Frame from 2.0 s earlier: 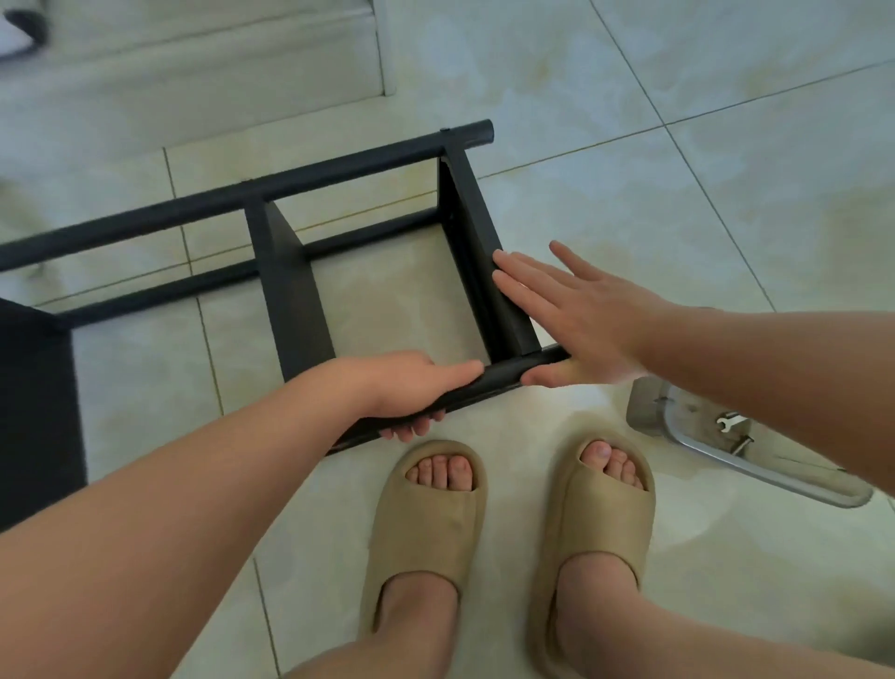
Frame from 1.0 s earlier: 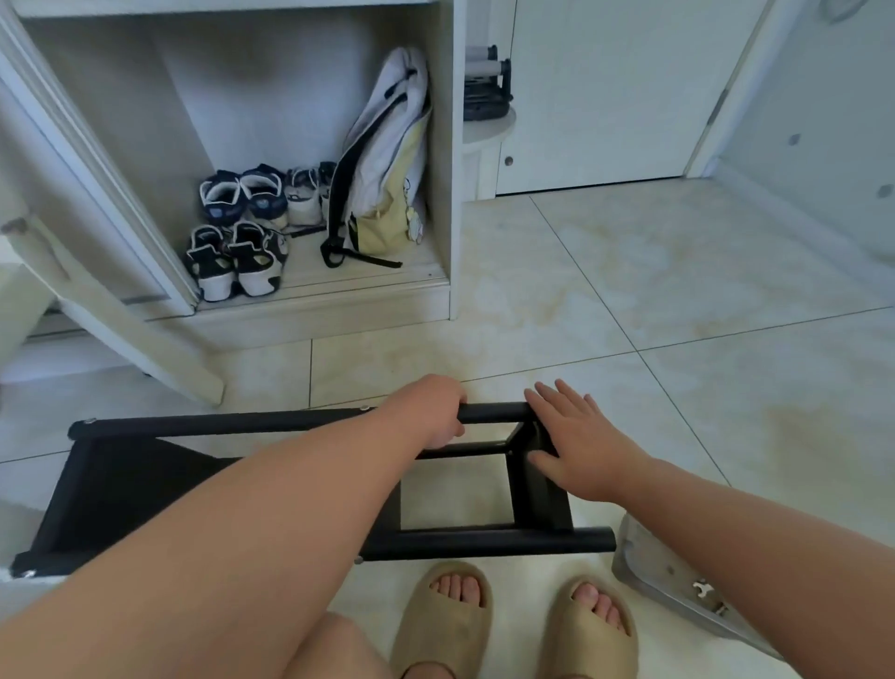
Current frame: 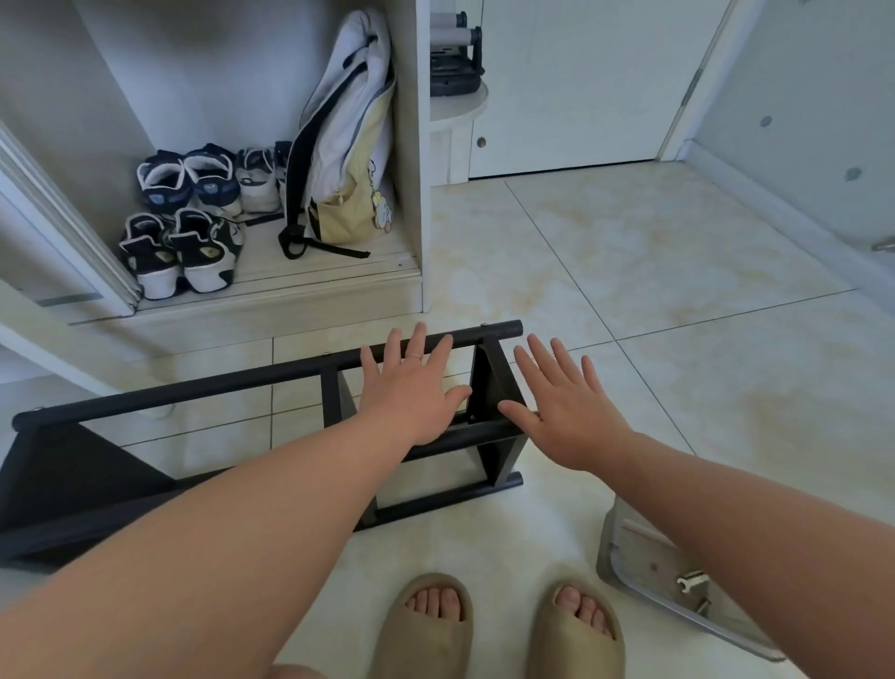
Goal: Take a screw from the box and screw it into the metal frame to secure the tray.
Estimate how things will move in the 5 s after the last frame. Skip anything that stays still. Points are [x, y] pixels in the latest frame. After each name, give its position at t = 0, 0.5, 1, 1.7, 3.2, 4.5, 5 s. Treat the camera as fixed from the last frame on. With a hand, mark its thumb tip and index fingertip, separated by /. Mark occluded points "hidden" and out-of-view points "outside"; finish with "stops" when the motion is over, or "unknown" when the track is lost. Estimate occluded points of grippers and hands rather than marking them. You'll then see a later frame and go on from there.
black metal shelf rack: [287, 441] [287, 441] [287, 441] [287, 441] [334, 425] [338, 402] [338, 405]
left hand: [467, 379]/[447, 329] [645, 469]/[641, 408] [660, 600]/[650, 578] [650, 588]/[628, 582] [489, 408]/[482, 429] [510, 401]/[508, 424] [511, 399]/[506, 422]
right hand: [504, 398]/[520, 343] [677, 530]/[676, 477] [733, 588]/[715, 585] [705, 566]/[691, 551] [561, 431]/[548, 426] [548, 438]/[553, 443] [550, 444]/[552, 448]

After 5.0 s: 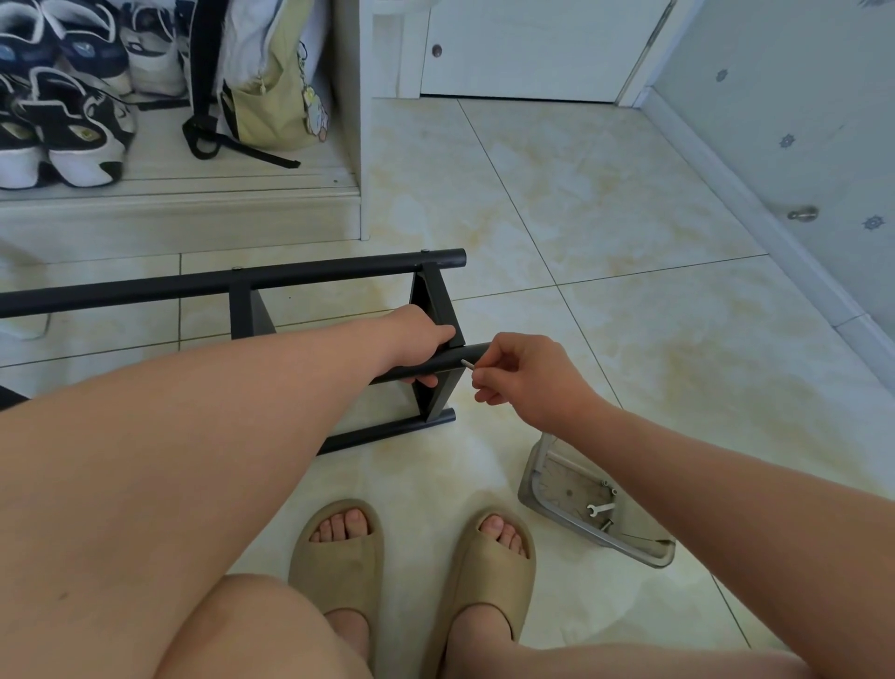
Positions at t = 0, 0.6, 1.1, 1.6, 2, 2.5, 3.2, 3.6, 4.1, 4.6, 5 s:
left hand: [445, 331]/[439, 355] [450, 323]/[441, 347] [450, 326]/[442, 352] [450, 330]/[441, 350] [448, 331]/[443, 350] [510, 322]/[506, 305] [568, 515]/[545, 501] [566, 510]/[541, 503] [565, 512]/[546, 495] [548, 368]/[554, 408] [442, 313]/[484, 356]
right hand: [482, 376]/[484, 379] [467, 362]/[469, 367] [463, 362]/[470, 367] [472, 360]/[468, 362] [466, 358]/[478, 362] [557, 431]/[560, 406] [625, 500]/[616, 498] [620, 492]/[607, 492] [608, 498]/[601, 493] [588, 407]/[588, 399] [494, 347]/[482, 327]

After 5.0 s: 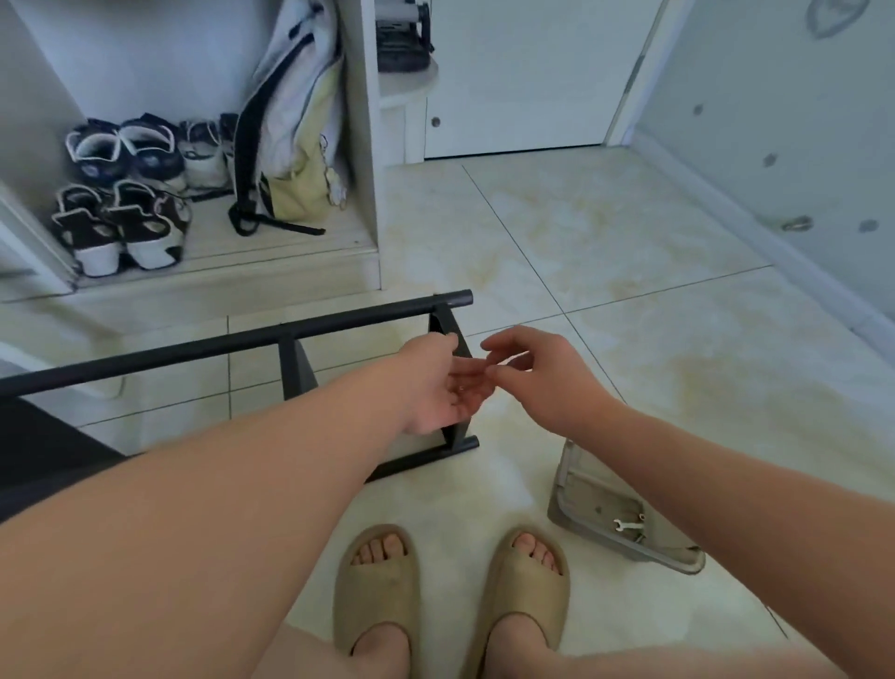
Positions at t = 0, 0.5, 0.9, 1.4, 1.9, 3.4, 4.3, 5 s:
black metal shelf rack: [287, 385] [275, 402] [270, 449] [249, 573] [232, 628] [298, 544] [305, 540] [307, 540]
left hand: [450, 343]/[488, 376] [415, 398]/[408, 400] [415, 470]/[413, 473] [396, 665]/[414, 645] outside [477, 608]/[490, 598] [467, 626]/[483, 629] [476, 637]/[491, 648]
right hand: [495, 367]/[483, 351] [465, 393]/[480, 386] [475, 484]/[502, 470] outside outside/[516, 649] outside/[499, 505] stops

